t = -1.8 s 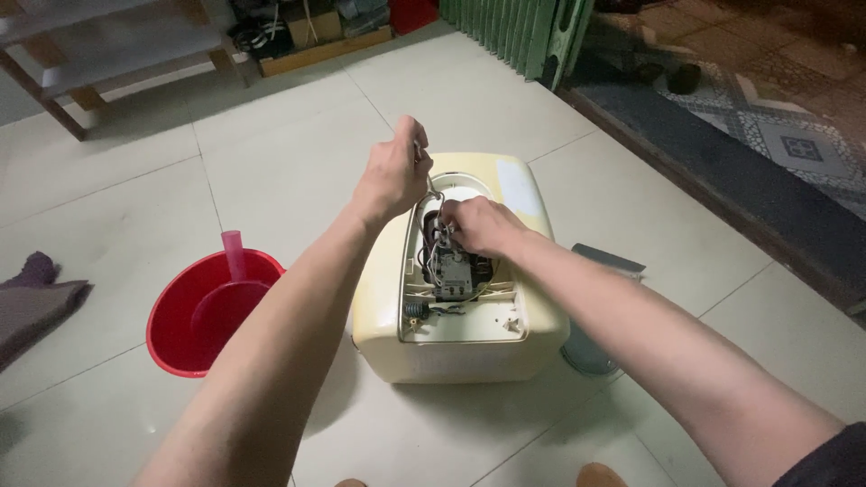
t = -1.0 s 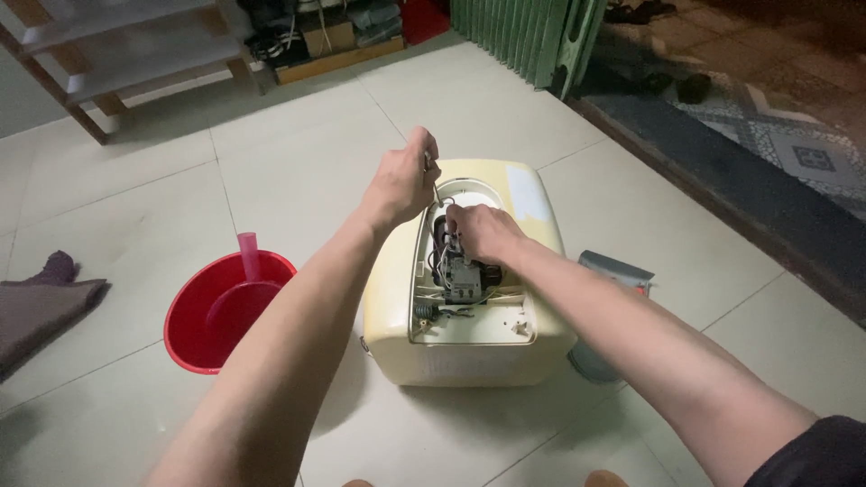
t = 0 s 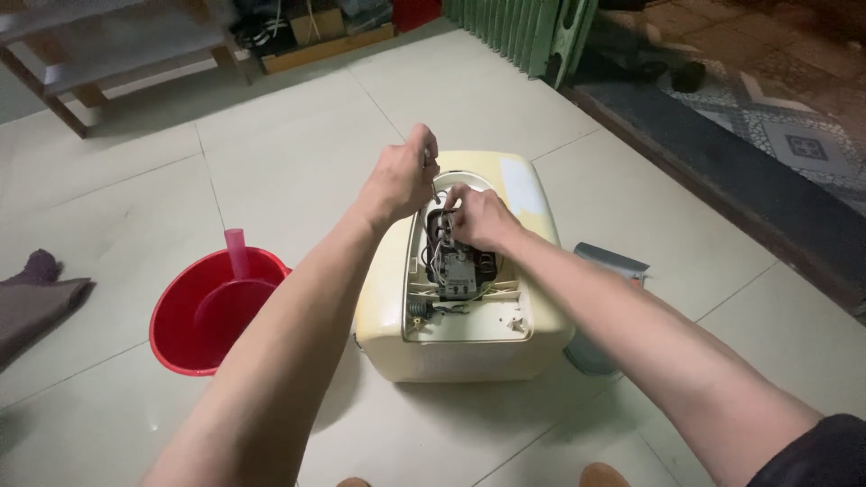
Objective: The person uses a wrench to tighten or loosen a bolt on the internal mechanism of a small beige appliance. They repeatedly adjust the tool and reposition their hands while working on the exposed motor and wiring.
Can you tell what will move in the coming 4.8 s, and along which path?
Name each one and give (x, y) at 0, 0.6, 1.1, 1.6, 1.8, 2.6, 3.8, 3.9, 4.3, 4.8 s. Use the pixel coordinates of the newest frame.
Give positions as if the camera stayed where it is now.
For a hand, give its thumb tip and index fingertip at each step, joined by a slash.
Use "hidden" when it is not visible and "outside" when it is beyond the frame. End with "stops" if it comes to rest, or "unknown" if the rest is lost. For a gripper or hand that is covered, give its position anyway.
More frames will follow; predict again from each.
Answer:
silver combination wrench: (432, 177) (444, 193) (450, 199) (450, 200) (449, 199) (449, 195) (450, 192) (449, 192) (442, 190) (379, 194)
left hand: (433, 167)/(431, 154) (448, 185)/(449, 173) (456, 191)/(455, 180) (454, 195)/(452, 179) (455, 193)/(451, 179) (460, 190)/(454, 177) (447, 183)/(454, 172) (447, 183)/(453, 172) (440, 172)/(441, 160) (381, 170)/(374, 155)
right hand: (458, 234)/(449, 213) (451, 224)/(447, 208) (453, 230)/(449, 213) (454, 229)/(455, 213) (455, 229)/(454, 215) (455, 227)/(454, 213) (451, 208)/(462, 219) (451, 211)/(461, 217) (450, 235)/(453, 214) (465, 231)/(454, 220)

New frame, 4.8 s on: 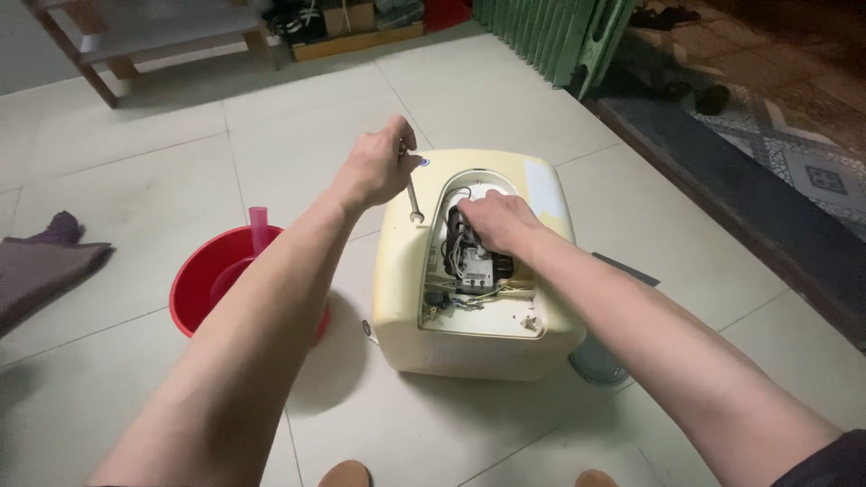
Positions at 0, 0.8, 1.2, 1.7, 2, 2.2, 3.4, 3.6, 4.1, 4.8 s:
silver combination wrench: (410, 184) (418, 187) (465, 186) (483, 195) (479, 200) (467, 181) (489, 222) (487, 205) (473, 160) (478, 192)
left hand: (414, 160)/(409, 146) (426, 164)/(420, 150) (475, 167)/(472, 154) (496, 187)/(497, 174) (487, 192)/(491, 180) (468, 174)/(471, 164) (495, 207)/(510, 187) (482, 188)/(494, 163) (487, 158)/(483, 151) (477, 184)/(477, 176)
right hand: (488, 229)/(478, 217) (477, 221)/(469, 203) (468, 223)/(469, 206) (474, 222)/(488, 219) (472, 227)/(488, 227) (477, 241)/(482, 231) (467, 253)/(474, 237) (475, 235)/(478, 228) (489, 198)/(488, 181) (506, 222)/(502, 208)

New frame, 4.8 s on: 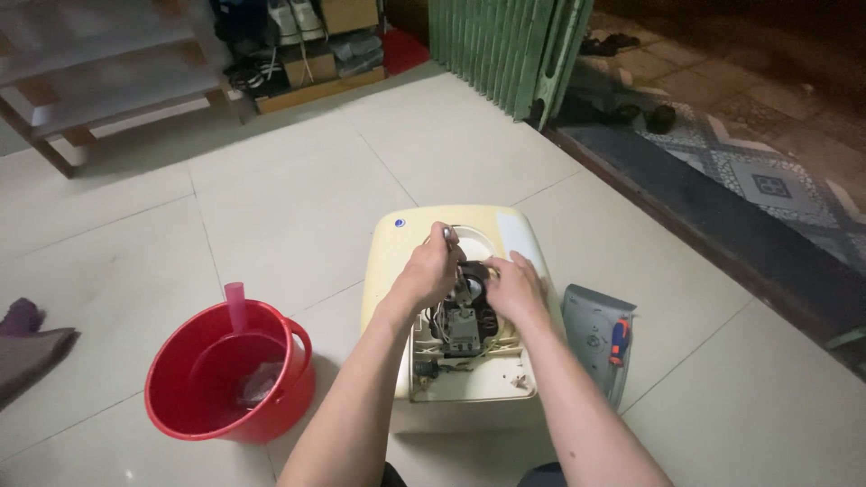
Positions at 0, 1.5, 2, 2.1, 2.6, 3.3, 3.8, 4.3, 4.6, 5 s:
silver combination wrench: (455, 261) (453, 261) (455, 256) (454, 253) (460, 254) (437, 246) (432, 250) (445, 252) (460, 262) (466, 257)
left hand: (453, 254)/(452, 245) (455, 256)/(449, 251) (460, 250)/(452, 246) (457, 246)/(451, 241) (464, 267)/(454, 238) (442, 237)/(434, 239) (434, 240)/(429, 241) (447, 254)/(442, 246) (461, 264)/(459, 256) (466, 261)/(464, 252)
right hand: (485, 284)/(479, 268) (469, 265)/(472, 251) (526, 223)/(525, 218) (540, 240)/(539, 236) (520, 140)/(508, 148) (460, 291)/(454, 283) (468, 280)/(465, 278) (474, 287)/(462, 268) (476, 288)/(467, 277) (470, 292)/(471, 283)

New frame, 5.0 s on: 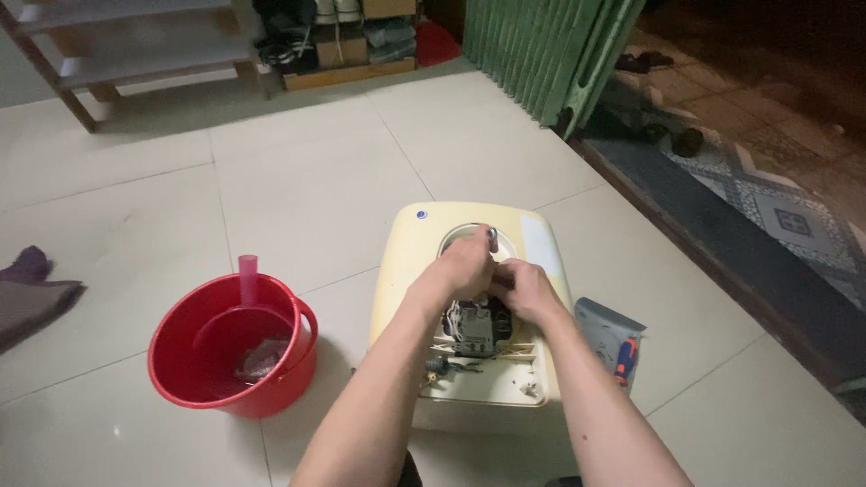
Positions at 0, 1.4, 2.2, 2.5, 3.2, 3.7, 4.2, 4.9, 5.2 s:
silver combination wrench: (491, 256) (501, 264) (480, 246) (485, 255) (488, 265) (483, 255) (467, 255) (473, 251) (477, 256)
left hand: (491, 260)/(488, 251) (489, 287)/(496, 261) (474, 260)/(479, 239) (487, 275)/(483, 249) (480, 278)/(484, 260) (482, 281)/(483, 263) (480, 275)/(476, 265) (479, 270)/(475, 261) (485, 272)/(483, 263)

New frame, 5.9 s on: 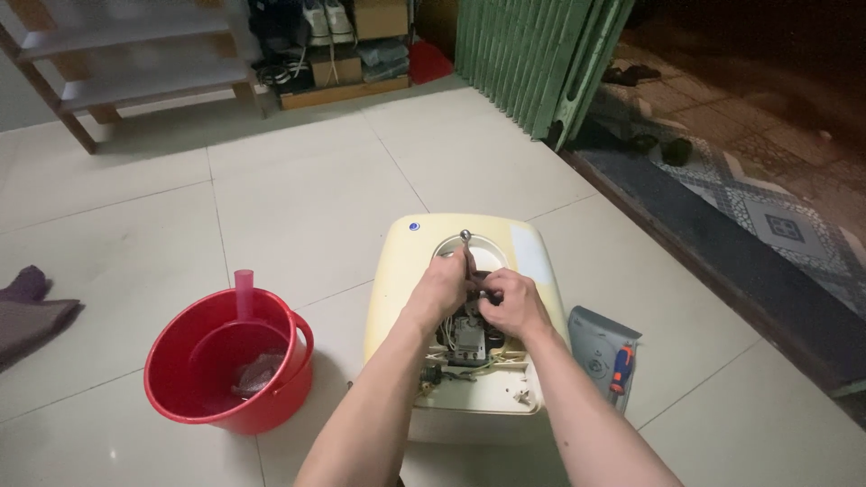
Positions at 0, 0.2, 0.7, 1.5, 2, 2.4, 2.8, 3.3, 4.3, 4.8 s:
silver combination wrench: (468, 261) (463, 254) (451, 253) (467, 263) (467, 259) (461, 256) (471, 261) (472, 261) (461, 258) (467, 262)

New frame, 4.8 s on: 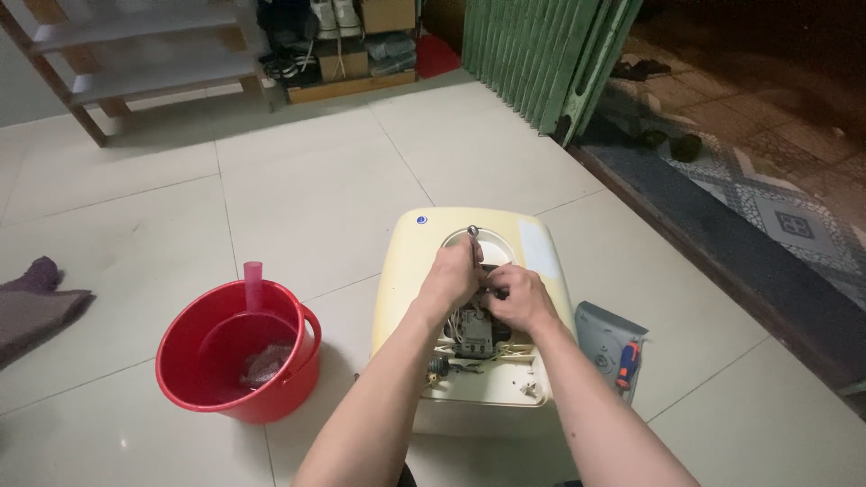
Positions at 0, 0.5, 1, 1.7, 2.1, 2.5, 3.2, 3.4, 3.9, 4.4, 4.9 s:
silver combination wrench: (474, 256) (471, 255) (476, 255) (477, 255) (481, 256) (476, 257) (477, 261) (478, 261) (450, 236) (465, 255) (473, 258)
left hand: (481, 274)/(478, 263) (479, 274)/(476, 263) (485, 266)/(482, 268) (481, 273)/(482, 263) (489, 275)/(484, 266) (481, 276)/(481, 271) (483, 276)/(480, 271) (484, 277)/(478, 269) (463, 249)/(455, 242) (478, 274)/(474, 265) (483, 278)/(479, 267)
right hand: (488, 297)/(487, 297) (489, 297)/(488, 297) (489, 297)/(489, 296) (490, 297)/(489, 294) (484, 294)/(483, 289) (491, 291)/(483, 277) (491, 292)/(483, 274) (491, 292)/(484, 275) (487, 297)/(479, 286) (493, 293)/(483, 272) (493, 293)/(483, 272)

